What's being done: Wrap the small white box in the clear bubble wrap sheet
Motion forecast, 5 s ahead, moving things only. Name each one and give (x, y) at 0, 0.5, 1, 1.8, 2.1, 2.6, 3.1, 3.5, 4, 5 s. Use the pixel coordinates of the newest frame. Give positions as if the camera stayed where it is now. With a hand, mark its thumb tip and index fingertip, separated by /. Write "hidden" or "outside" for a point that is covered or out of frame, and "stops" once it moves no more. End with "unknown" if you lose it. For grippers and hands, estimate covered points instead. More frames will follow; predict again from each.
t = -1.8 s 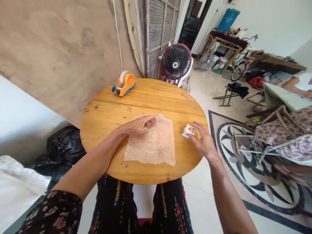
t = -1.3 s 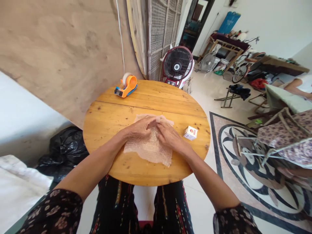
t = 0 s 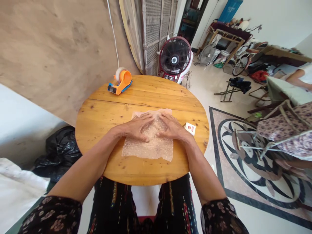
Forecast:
small white box: (190, 129) (190, 129) (190, 129) (190, 129) (190, 129) (190, 129) (190, 129) (190, 129) (188, 130) (149, 128)
left hand: (149, 141)/(155, 119) (150, 134)/(153, 121) (148, 138)/(153, 123) (148, 140)/(154, 121) (148, 141)/(154, 121) (149, 138)/(153, 121) (148, 140)/(153, 121) stops
right hand: (157, 134)/(159, 116) (162, 128)/(158, 119) (164, 124)/(158, 118) (159, 136)/(158, 118) (162, 132)/(159, 118) (165, 127)/(159, 117) (167, 123)/(159, 116) (168, 125)/(161, 119) (188, 135)/(187, 121) (151, 134)/(147, 121)

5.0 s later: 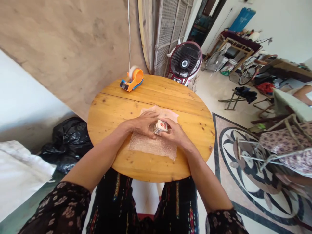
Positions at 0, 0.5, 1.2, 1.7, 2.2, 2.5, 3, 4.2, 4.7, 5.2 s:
small white box: (161, 127) (160, 128) (159, 128) (160, 128) (161, 129) (163, 130) (163, 130) (163, 130) (167, 132) (168, 130)
clear bubble wrap sheet: (155, 135) (155, 135) (155, 135) (155, 135) (155, 135) (155, 135) (155, 135) (159, 131) (161, 127) (162, 124)
left hand: (156, 139)/(163, 118) (154, 139)/(162, 120) (154, 139)/(162, 120) (154, 139)/(162, 119) (154, 139)/(161, 118) (155, 139)/(162, 119) (153, 137)/(157, 120) (153, 142)/(154, 141) (157, 137)/(158, 136) (159, 126)/(157, 126)
right hand: (160, 133)/(157, 120) (161, 135)/(157, 119) (162, 134)/(157, 120) (161, 134)/(157, 120) (161, 135)/(158, 120) (162, 136)/(158, 120) (161, 136)/(158, 120) (161, 136)/(159, 119) (167, 127)/(166, 111) (173, 126)/(168, 110)

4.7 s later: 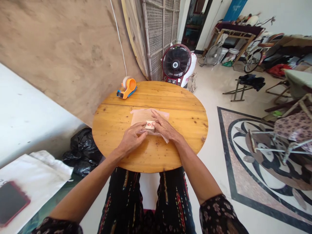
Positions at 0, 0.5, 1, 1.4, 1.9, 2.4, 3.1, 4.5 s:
left hand: (146, 132)/(148, 133) (148, 124)/(146, 124) (149, 123)/(146, 124) (149, 123)/(146, 124) (150, 123)/(146, 123) (150, 122)/(146, 124) (141, 124)/(134, 126) (146, 126)/(140, 126)
right hand: (153, 123)/(152, 110) (156, 121)/(155, 109) (156, 122)/(155, 123) (157, 122)/(157, 125) (158, 123)/(155, 121) (152, 125)/(150, 123) stops

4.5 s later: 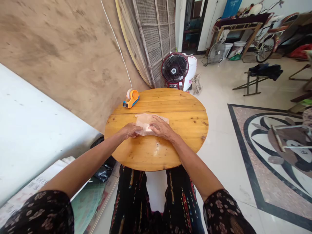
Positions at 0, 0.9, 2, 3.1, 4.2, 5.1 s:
clear bubble wrap sheet: (148, 124) (149, 123) (151, 123) (152, 121) (154, 126) (156, 126)
left hand: (145, 129)/(141, 130) (147, 126)/(146, 126) (149, 124)/(149, 125) (148, 128)/(152, 128) stops
right hand: (151, 128)/(149, 125) (152, 128)/(149, 126) (152, 128)/(149, 127) (151, 129)/(150, 122) (159, 126)/(157, 123) (163, 126)/(171, 112)

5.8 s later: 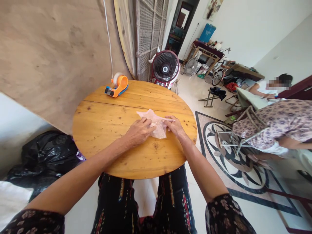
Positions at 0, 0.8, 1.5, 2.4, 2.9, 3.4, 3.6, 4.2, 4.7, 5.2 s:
clear bubble wrap sheet: (156, 124) (155, 122) (155, 124) (152, 119) (152, 117) (151, 118) (151, 117) (153, 115) (154, 119) (155, 125)
left hand: (150, 130)/(154, 128) (150, 130)/(154, 129) (150, 131)/(153, 130) (148, 129)/(155, 124) (147, 128)/(156, 119) (144, 129)/(149, 117) (150, 128)/(148, 125) (151, 130)/(149, 127) (150, 130)/(150, 128) (153, 134)/(154, 132)
right hand: (163, 120)/(164, 119) (162, 126)/(165, 127) (161, 128)/(165, 130) (156, 123)/(159, 126) (151, 121)/(155, 124) (154, 125)/(149, 122) (155, 126)/(149, 119) (153, 127)/(146, 115) (156, 134)/(155, 133) (161, 138)/(159, 138)

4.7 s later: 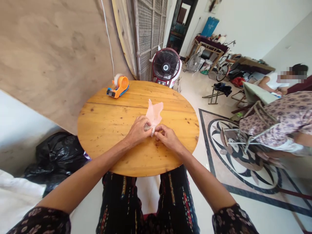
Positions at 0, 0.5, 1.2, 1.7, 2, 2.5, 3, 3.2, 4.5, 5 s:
left hand: (151, 129)/(150, 127) (153, 133)/(155, 130) (152, 132)/(154, 131) (152, 133)/(155, 128) (152, 133)/(156, 127) (152, 133)/(156, 128) (153, 133)/(157, 130) stops
right hand: (157, 133)/(156, 132) (161, 136)/(160, 137) (163, 112)/(163, 113) (167, 111)/(166, 112) (165, 114)/(162, 110) (161, 109)/(159, 111) (162, 113)/(161, 114) (162, 115)/(160, 116) (159, 104)/(159, 107) (161, 105)/(162, 109)

